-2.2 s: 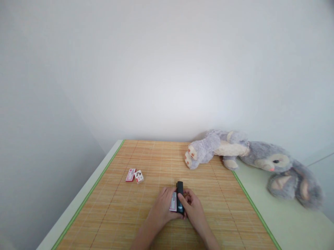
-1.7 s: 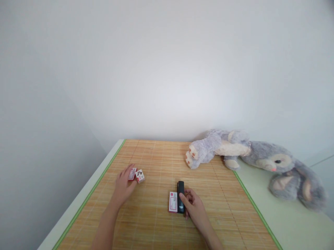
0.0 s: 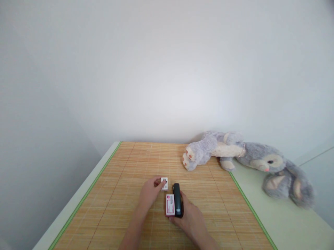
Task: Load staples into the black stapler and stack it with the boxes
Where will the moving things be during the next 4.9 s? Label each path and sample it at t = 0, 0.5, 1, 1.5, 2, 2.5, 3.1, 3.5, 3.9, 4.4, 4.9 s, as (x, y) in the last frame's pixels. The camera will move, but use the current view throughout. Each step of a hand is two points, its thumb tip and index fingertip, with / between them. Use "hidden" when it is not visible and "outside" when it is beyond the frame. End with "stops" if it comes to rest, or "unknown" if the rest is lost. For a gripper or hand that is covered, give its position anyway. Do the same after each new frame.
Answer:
black stapler: (177, 199) (178, 200) (190, 196) (209, 191) (221, 192) (221, 190) stops
small white box with a black picture: (164, 183) (170, 188) (182, 186) (199, 182) (209, 183) (209, 181) stops
red and white staple box: (170, 205) (170, 205) (185, 199) (204, 193) (216, 197) stops
left hand: (165, 181)/(163, 179) (164, 185)/(163, 179) (182, 195)/(178, 182) (202, 190)/(196, 179) (205, 194)/(201, 178) (210, 203)/(209, 183) (210, 203)/(209, 182) (207, 202)/(208, 183) (162, 210)/(165, 194) (165, 208)/(164, 191) (167, 208)/(164, 190)
right hand: (173, 217)/(179, 190) (175, 219)/(177, 190) (189, 209)/(187, 187) (209, 204)/(205, 189) (222, 211)/(216, 189) (220, 209)/(214, 187) (220, 207)/(215, 190) (220, 208)/(216, 183) (222, 224)/(223, 226) (177, 209)/(179, 191) (179, 210)/(182, 192)

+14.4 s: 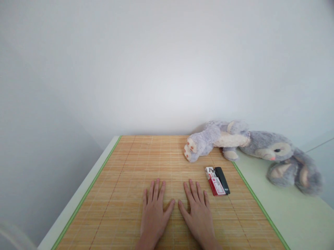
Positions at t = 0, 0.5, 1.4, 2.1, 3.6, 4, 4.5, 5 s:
black stapler: (222, 181) (222, 181) (222, 181) (179, 186) (191, 184) (193, 182) (176, 190) (187, 189)
small white box with a black picture: (210, 172) (210, 172) (210, 173) (171, 174) (174, 174) stops
red and white staple box: (218, 185) (218, 185) (217, 184) (172, 186) (158, 172) stops
red and grey staple box: hidden hidden hidden hidden (169, 190) (173, 194) (179, 212) (179, 213)

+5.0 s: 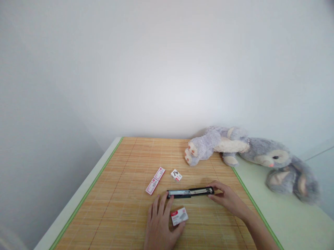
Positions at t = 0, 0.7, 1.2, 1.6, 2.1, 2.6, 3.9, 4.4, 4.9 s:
red and grey staple box: (179, 216) (181, 213) (181, 211) (173, 210) (172, 211) (172, 211) (181, 209) (177, 210) (177, 211)
left hand: (180, 222)/(174, 197) (177, 222)/(176, 207) (172, 220)/(172, 199) (171, 221)/(172, 197) (172, 221)/(172, 197) (170, 219)/(172, 208) (170, 219)/(172, 207) (177, 221)/(176, 205) (181, 217)/(178, 195)
right hand: (212, 195)/(210, 190) (189, 216)/(190, 208) (186, 203)/(184, 194) (175, 194)/(175, 195) (172, 193)/(173, 193) (177, 213)/(176, 214) (189, 213)/(186, 204) (184, 220)/(182, 210) (207, 191)/(204, 187)

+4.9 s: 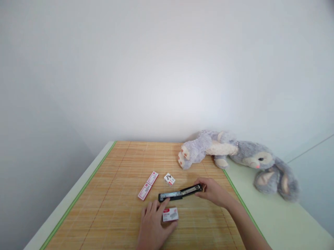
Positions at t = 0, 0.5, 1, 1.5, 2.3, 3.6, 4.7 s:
black stapler: (180, 194) (168, 194) (175, 193) (188, 187) (165, 191) (129, 201) (130, 197)
small white box with a black picture: (170, 179) (170, 179) (170, 179) (170, 179) (157, 183) (127, 188) (127, 186)
red and white staple box: (152, 178) (152, 178) (152, 178) (152, 178) (151, 181) (120, 186) (120, 184)
red and grey staple box: (170, 215) (171, 213) (161, 211) (153, 195) (154, 197) hidden hidden
left hand: (175, 221)/(171, 198) (175, 221)/(172, 200) (163, 214)/(162, 204) (154, 193)/(151, 183) (155, 196)/(152, 186) (123, 197)/(127, 185) (122, 194)/(126, 183)
right hand: (199, 193)/(197, 189) (172, 197)/(175, 194) (177, 198)/(177, 193) (187, 188)/(189, 185) (163, 191)/(161, 187) (128, 221)/(132, 196) (128, 217)/(133, 194)

